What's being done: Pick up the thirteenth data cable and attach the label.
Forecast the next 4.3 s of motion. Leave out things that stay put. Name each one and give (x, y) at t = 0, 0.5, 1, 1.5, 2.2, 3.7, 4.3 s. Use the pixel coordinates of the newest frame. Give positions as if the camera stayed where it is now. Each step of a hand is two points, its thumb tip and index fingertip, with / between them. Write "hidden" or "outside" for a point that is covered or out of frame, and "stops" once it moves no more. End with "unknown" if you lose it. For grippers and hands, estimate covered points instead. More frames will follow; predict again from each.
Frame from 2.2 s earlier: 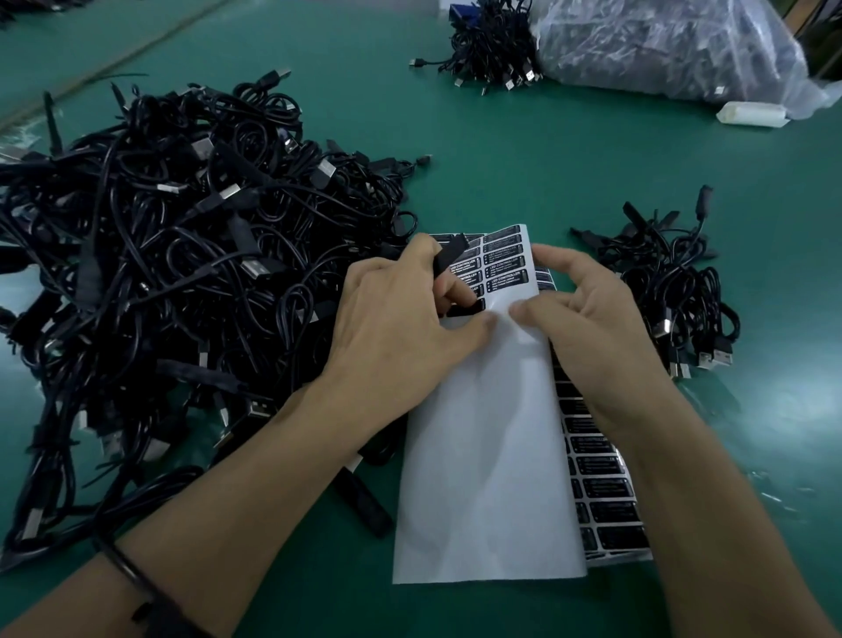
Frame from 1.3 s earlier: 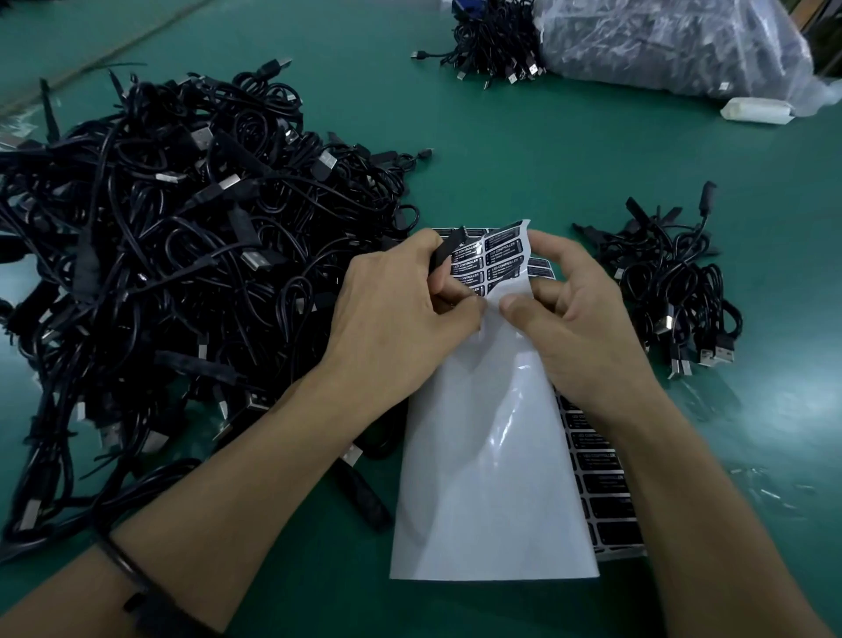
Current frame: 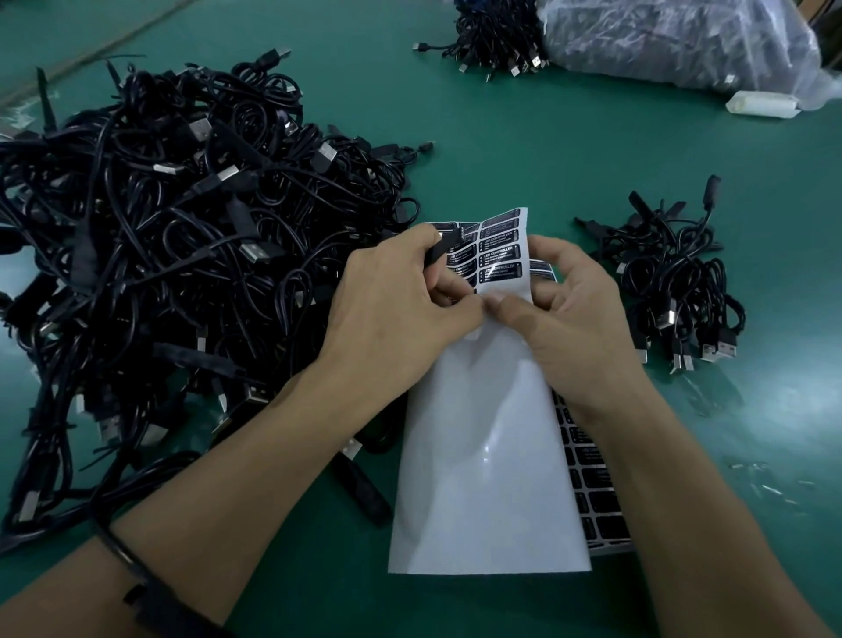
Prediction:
white backing sheet with black labels: (487, 405) (488, 404) (511, 427) stops
bundled black USB cable: (424, 263) (422, 266) (408, 255) (409, 255) (413, 256) (464, 291) (459, 268)
small black printed label: hidden (462, 303) (477, 284) (477, 275) (486, 263) (586, 176) (505, 240)
left hand: (481, 301)/(434, 288) (463, 288)/(419, 286) (456, 275)/(410, 271) (460, 269)/(412, 273) (468, 274)/(416, 270) (491, 277)/(482, 303) (477, 260)/(474, 293)
right hand: (486, 295)/(503, 244) (490, 296)/(514, 241) (480, 301)/(508, 255) (476, 281)/(483, 283) (490, 264)/(486, 271) (524, 238)/(586, 184) (505, 249)/(498, 260)

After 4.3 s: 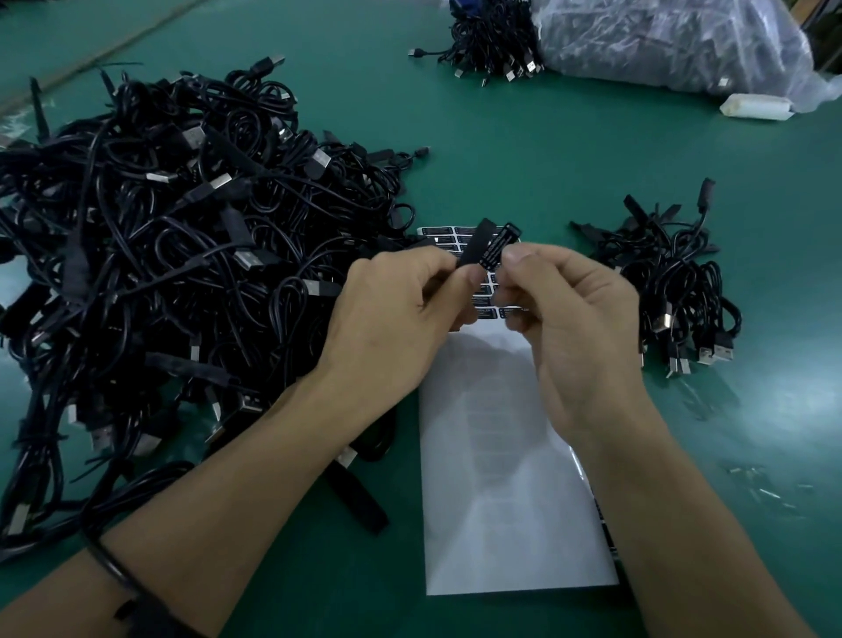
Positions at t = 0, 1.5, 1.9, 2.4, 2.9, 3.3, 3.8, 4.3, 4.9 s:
bundled black USB cable: (454, 274) (462, 284) (464, 285) stops
small black printed label: (500, 246) (490, 256) (490, 255) (493, 250) (497, 252) (498, 252) (496, 253) (489, 259) (496, 259)
left hand: (472, 266)/(470, 299) (492, 285)/(491, 302) (491, 286)/(491, 305) (479, 271)/(492, 300) (477, 272)/(499, 304) (479, 274)/(497, 312) (476, 277)/(499, 307) (465, 283)/(480, 315) (463, 283)/(478, 317)
right hand: (499, 255)/(493, 266) (498, 255)/(486, 272) (500, 256)/(489, 266) (500, 254)/(488, 260) (503, 256)/(490, 264) (505, 257)/(493, 267) (501, 254)/(494, 267) (482, 261)/(486, 268) (486, 260)/(498, 281)

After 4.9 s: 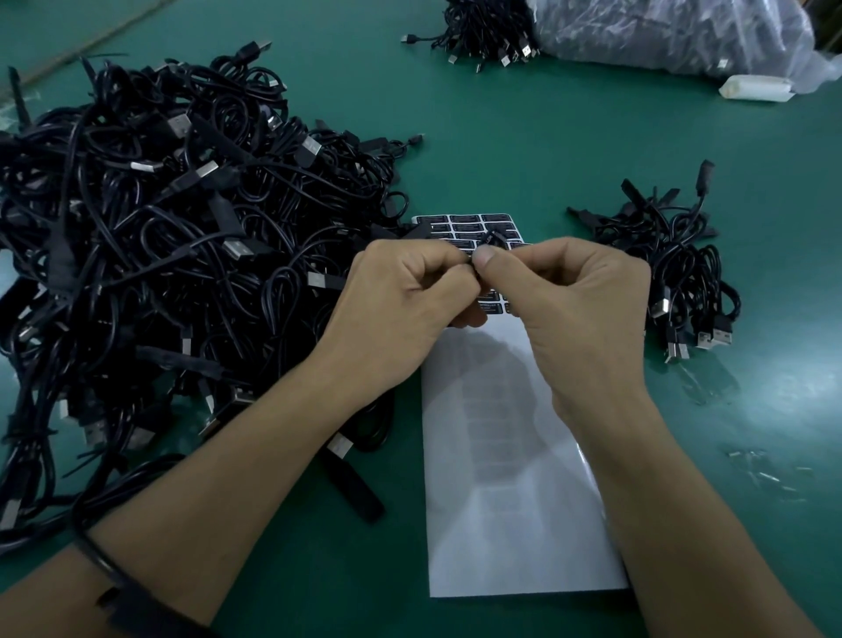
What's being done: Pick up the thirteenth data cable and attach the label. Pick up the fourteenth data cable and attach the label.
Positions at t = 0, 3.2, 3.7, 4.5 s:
bundled black USB cable: hidden (428, 189) (538, 281) (475, 283)
left hand: (457, 270)/(473, 304) (495, 349)/(463, 315) (450, 253)/(467, 297) (391, 228)/(418, 216)
right hand: (480, 245)/(492, 266) (449, 61)/(427, 97) (547, 216)/(521, 224) (626, 198)/(605, 209)

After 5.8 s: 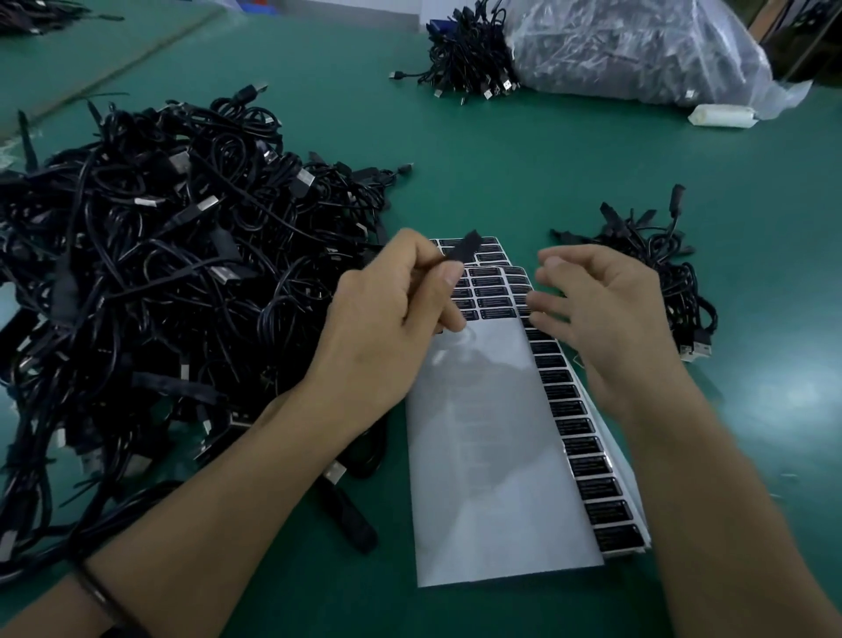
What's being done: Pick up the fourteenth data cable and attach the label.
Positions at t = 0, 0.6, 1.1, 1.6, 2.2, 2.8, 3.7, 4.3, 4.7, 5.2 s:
white backing sheet with black labels: (487, 414) (463, 410) (439, 422) (437, 425) (433, 424) (462, 418) (454, 417) stops
bundled black USB cable: (424, 287) (422, 287) (410, 286) (395, 281) (389, 278) (374, 272) (386, 269) (404, 284) (434, 291) (433, 298)
small black printed label: (497, 313) (488, 294) hidden hidden (454, 287) (458, 284) (456, 264) (483, 259) (510, 201) (529, 203)
left hand: (450, 267)/(443, 288) (437, 265)/(441, 277) (437, 290)/(439, 274) (462, 300)/(411, 289) (457, 292)/(402, 282) (427, 281)/(382, 276) (448, 293)/(399, 279) (456, 260)/(433, 288) (461, 277)/(460, 295) (457, 282)/(466, 309)
right hand: (548, 261)/(538, 257) (503, 309)/(506, 286) (464, 312)/(484, 281) (468, 316)/(484, 283) (464, 307)/(485, 279) (523, 306)/(524, 292) (469, 273)/(466, 288) (495, 256)/(492, 272) (478, 264)/(518, 212) (512, 236)/(538, 221)

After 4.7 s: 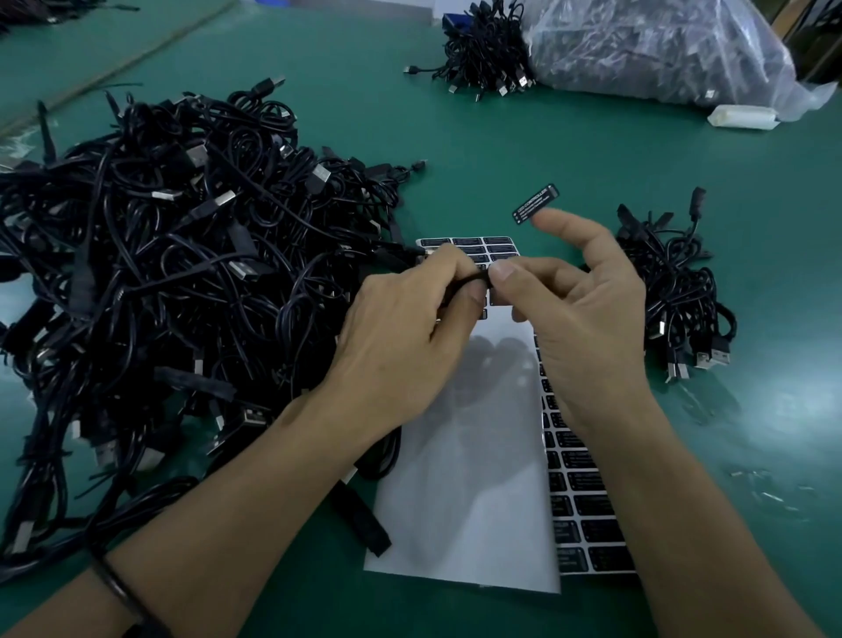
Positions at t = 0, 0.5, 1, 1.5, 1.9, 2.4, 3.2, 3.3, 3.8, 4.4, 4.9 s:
bundled black USB cable: (447, 292) (445, 299) (453, 285) (455, 285) (455, 287) (455, 287) (455, 286) (456, 287) (461, 284) (437, 278) (419, 291)
small black printed label: (535, 204) (559, 207) (492, 252) (490, 252) (490, 253) (488, 254) (482, 255) (483, 256) (497, 252) (462, 232) (360, 182)
left hand: (475, 278)/(473, 296) (471, 283)/(479, 310) (468, 278)/(488, 292) (475, 280)/(492, 292) (479, 280)/(492, 296) (479, 284)/(492, 300) (463, 278)/(484, 297) (466, 279)/(485, 298) (473, 275)/(484, 296) (463, 249)/(473, 242) (377, 184)/(367, 213)
right hand: (493, 265)/(536, 214) (529, 238)/(556, 223) (492, 263)/(485, 277) (496, 258)/(489, 266) (495, 257)/(488, 269) (493, 258)/(487, 270) (480, 266)/(475, 273) (479, 268)/(476, 276) (478, 258)/(495, 243) (479, 265)/(470, 231) (379, 353)/(424, 263)

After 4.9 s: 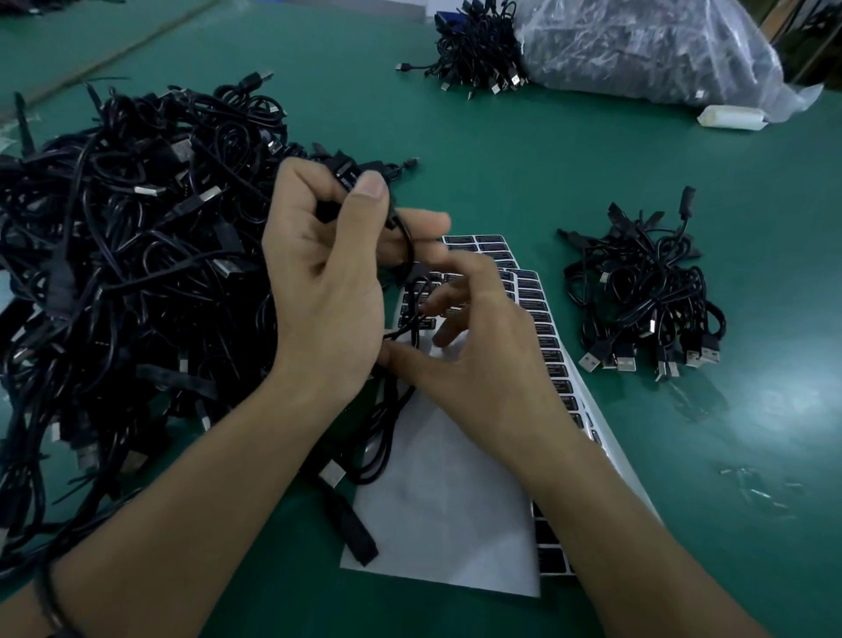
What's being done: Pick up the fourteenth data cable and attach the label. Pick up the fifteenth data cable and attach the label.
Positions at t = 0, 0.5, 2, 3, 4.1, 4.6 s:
bundled black USB cable: (410, 289) (445, 308) hidden hidden hidden hidden
bundled black USB cable: hidden hidden (343, 257) (492, 266) (462, 257) (365, 325)
left hand: (367, 181)/(357, 210) (311, 164)/(345, 201) (341, 271)/(356, 223) (439, 238)/(431, 238) (383, 185)/(408, 227) (307, 127)/(324, 196)
right hand: (370, 352)/(416, 262) (442, 277)/(425, 261) (503, 312)/(496, 304) (490, 280)/(488, 243) (529, 270)/(502, 285) (487, 297)/(487, 329)

